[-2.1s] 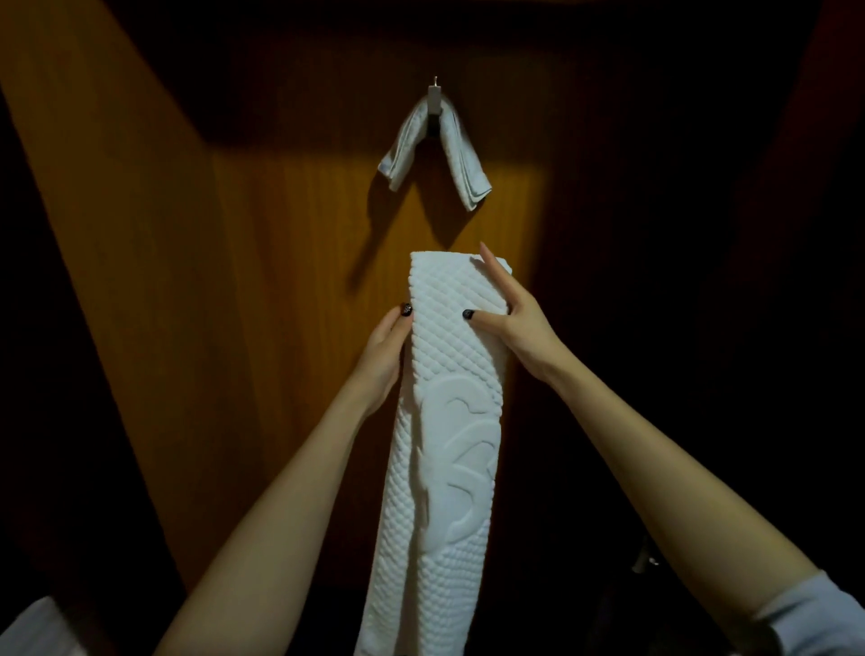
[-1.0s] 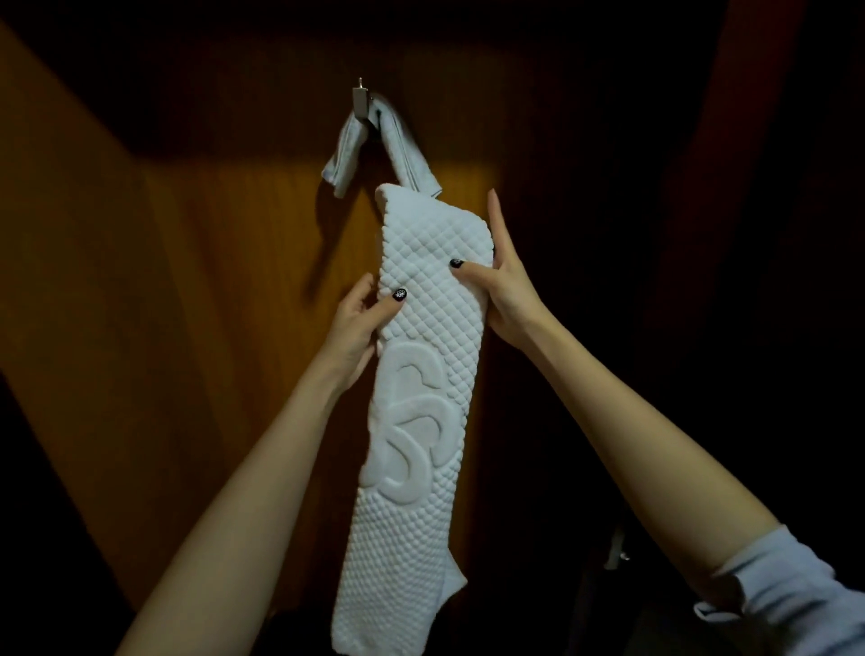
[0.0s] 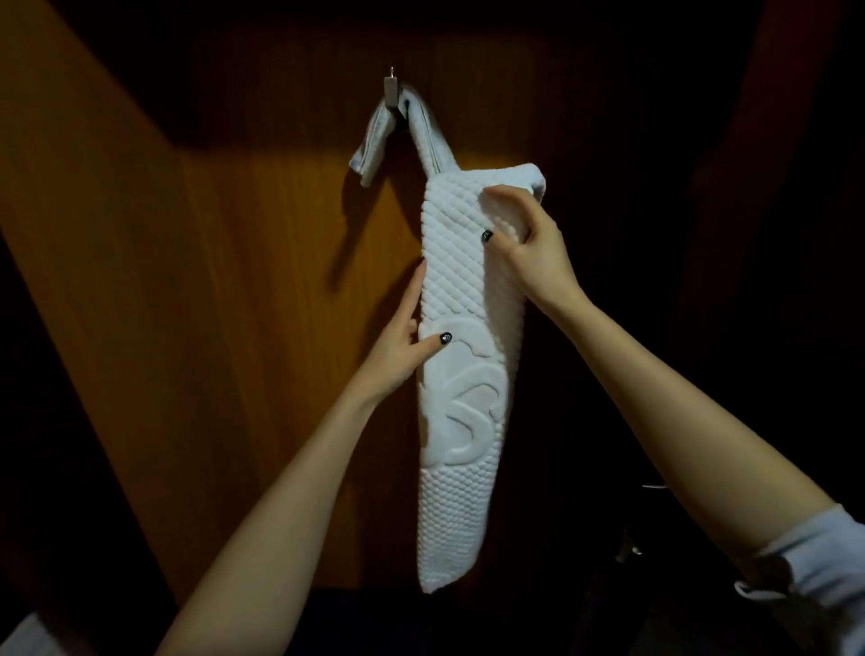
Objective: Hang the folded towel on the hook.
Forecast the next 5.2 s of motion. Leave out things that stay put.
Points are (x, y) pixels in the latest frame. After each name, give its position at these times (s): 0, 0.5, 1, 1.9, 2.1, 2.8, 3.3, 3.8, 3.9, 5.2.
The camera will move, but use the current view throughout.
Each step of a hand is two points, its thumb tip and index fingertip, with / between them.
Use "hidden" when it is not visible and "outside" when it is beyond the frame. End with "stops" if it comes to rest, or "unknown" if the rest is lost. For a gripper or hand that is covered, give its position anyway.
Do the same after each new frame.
white quilted towel with embossed logo: (469, 372) (495, 405) (405, 356) outside outside (381, 83) (385, 221) (375, 199) (419, 192) (393, 61)
left hand: (455, 330)/(430, 260) (479, 440)/(482, 381) (373, 372)/(398, 317) outside outside (333, 81)/(348, 80) (354, 130)/(351, 115) (351, 250)/(359, 198) (332, 248)/(345, 188) (305, 97)/(322, 68)
right hand: (491, 236)/(484, 194) (524, 230)/(505, 191) (547, 174)/(558, 115) outside outside (539, 96)/(547, 108) (444, 220)/(462, 206) (457, 213)/(438, 169) (475, 218)/(454, 177) (499, 92)/(471, 60)

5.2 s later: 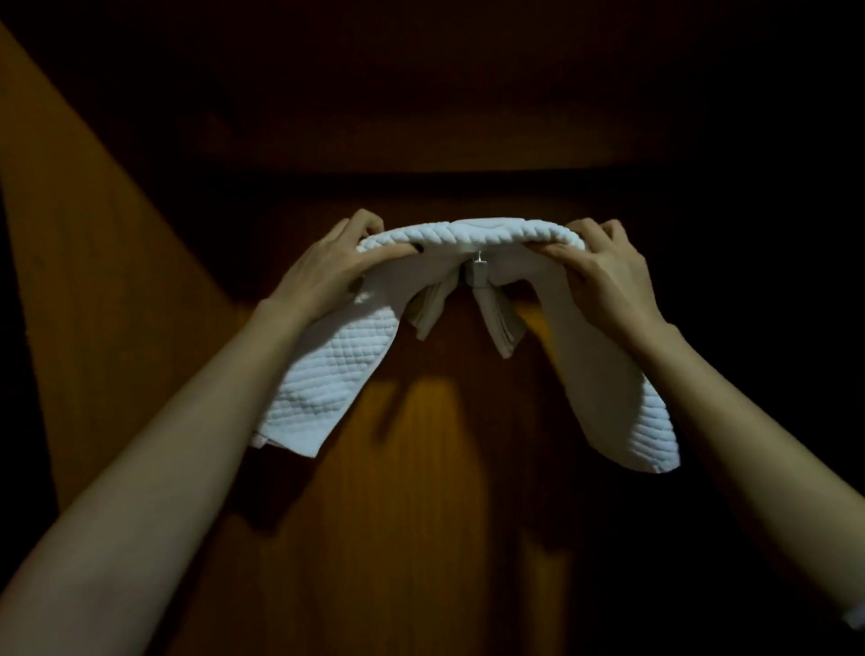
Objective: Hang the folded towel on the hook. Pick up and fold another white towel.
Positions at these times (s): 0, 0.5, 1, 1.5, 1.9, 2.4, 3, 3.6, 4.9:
white quilted towel with embossed logo: (473, 241) (441, 376) (478, 364) (479, 378) (482, 394) stops
left hand: (379, 271)/(399, 248) (420, 347)/(427, 300) (449, 444)/(455, 400) (460, 488)/(464, 428) (514, 634)/(520, 576) outside outside outside outside
right hand: (577, 261)/(547, 235) (513, 342)/(484, 296) (522, 420)/(500, 374) (511, 484)/(491, 431) outside/(565, 598) outside unknown

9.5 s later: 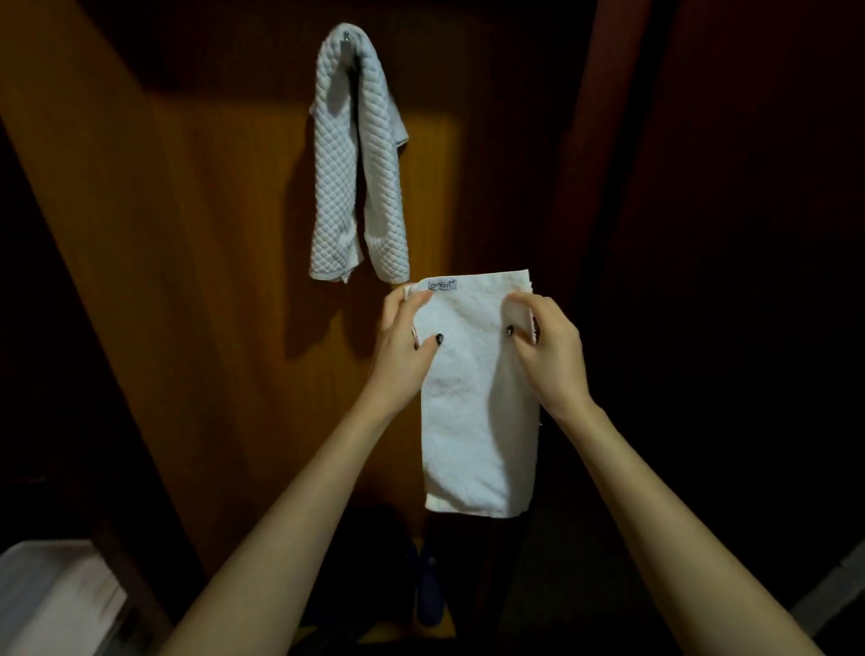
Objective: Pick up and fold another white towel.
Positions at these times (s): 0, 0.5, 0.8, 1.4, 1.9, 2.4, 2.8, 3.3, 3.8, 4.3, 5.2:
small white washcloth: (477, 395) (447, 403) (438, 410) (428, 407) (460, 380) (463, 304) (469, 278) (462, 293) (490, 295) (481, 303) (433, 235)
left hand: (438, 336)/(430, 292) (433, 314)/(439, 288) (432, 329)/(425, 309) (437, 318)/(431, 302) (439, 299)/(444, 262) (457, 248)/(415, 166) (466, 227)/(404, 148) (409, 255)/(348, 227) (428, 268)/(405, 255) (414, 286)/(395, 258) (333, 232)/(334, 190)
right hand: (521, 333)/(508, 298) (471, 343)/(455, 300) (464, 348)/(441, 296) (469, 308)/(471, 308) (470, 293)/(483, 246) (464, 351)/(497, 287) (516, 366)/(516, 337) (536, 325)/(542, 295) (553, 305)/(564, 253) (598, 330)/(570, 309) (544, 233)/(525, 214)

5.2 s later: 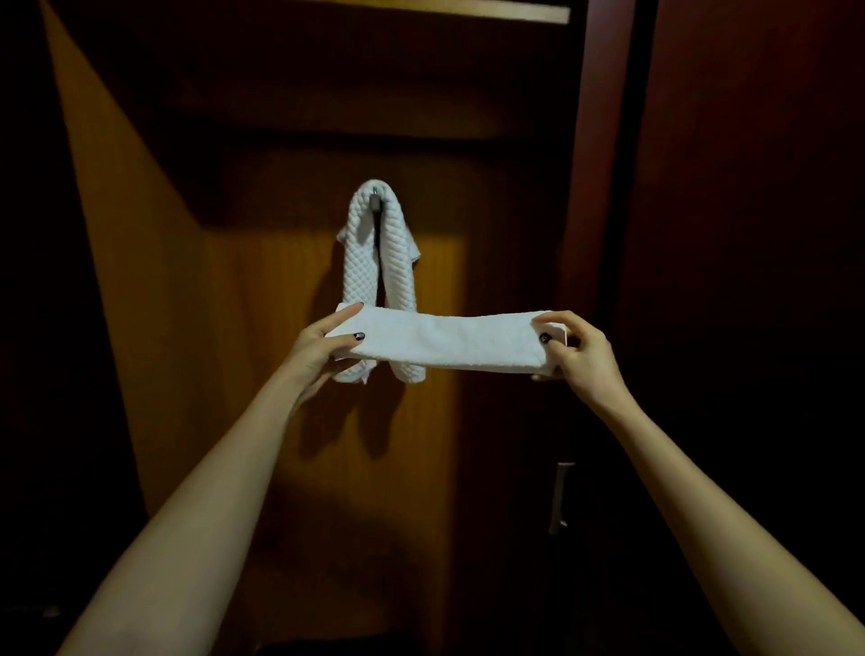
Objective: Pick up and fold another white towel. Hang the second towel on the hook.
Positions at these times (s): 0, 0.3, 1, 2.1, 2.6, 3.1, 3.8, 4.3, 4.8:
small white washcloth: (449, 339) (407, 264) (379, 162) (376, 185) (410, 214) stops
left hand: (363, 342)/(365, 308) (321, 276)/(321, 239) (312, 157)/(303, 138) (337, 234)/(339, 237) (321, 255)/(318, 236) (447, 449)/(451, 410) outside outside outside
right hand: (549, 339)/(532, 324) (511, 267)/(484, 249) (454, 171)/(450, 152) (412, 234)/(412, 231) (440, 258)/(443, 239) (494, 466)/(492, 428) outside outside outside

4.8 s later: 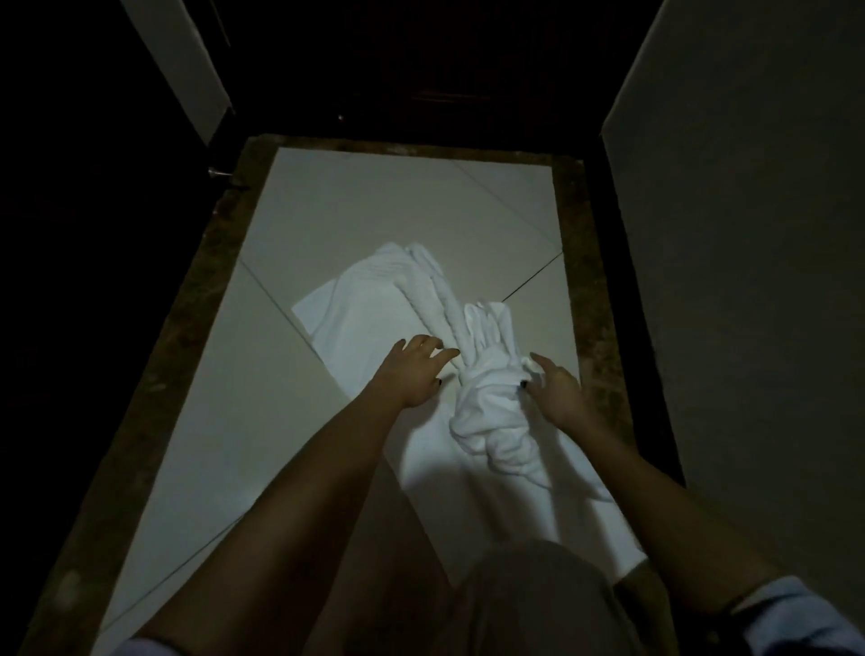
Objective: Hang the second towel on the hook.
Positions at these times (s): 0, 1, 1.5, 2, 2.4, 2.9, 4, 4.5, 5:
long plain white hand towel: (493, 403) (527, 392) hidden hidden hidden hidden hidden hidden hidden
left hand: (439, 374)/(454, 342) (488, 305)/(513, 307) outside unknown
right hand: (524, 382)/(534, 357) (566, 356)/(568, 357) unknown

